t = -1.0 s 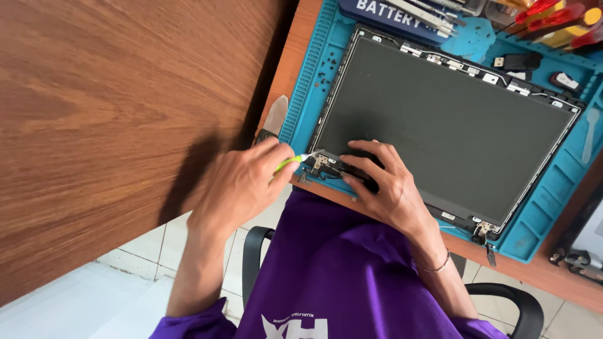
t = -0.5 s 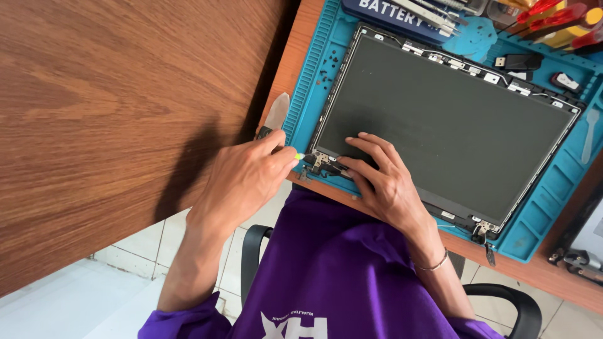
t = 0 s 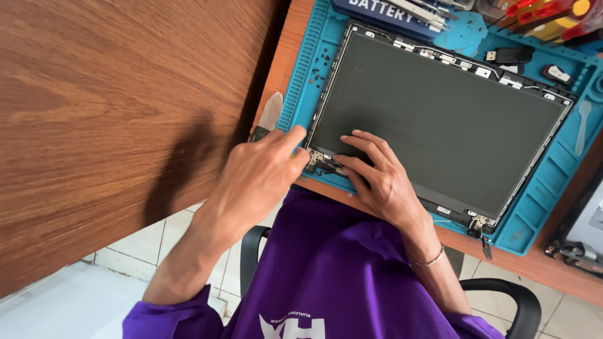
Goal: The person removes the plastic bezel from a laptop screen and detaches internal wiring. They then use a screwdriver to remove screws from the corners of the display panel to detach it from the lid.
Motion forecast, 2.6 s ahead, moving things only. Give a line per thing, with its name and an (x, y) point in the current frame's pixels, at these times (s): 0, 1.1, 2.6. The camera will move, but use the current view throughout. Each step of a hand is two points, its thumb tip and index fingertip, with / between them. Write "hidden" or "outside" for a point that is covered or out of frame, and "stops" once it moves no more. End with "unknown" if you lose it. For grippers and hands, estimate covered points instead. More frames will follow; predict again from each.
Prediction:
left hand: (293, 160)/(290, 158) (296, 158)/(298, 156) (303, 160)/(307, 154)

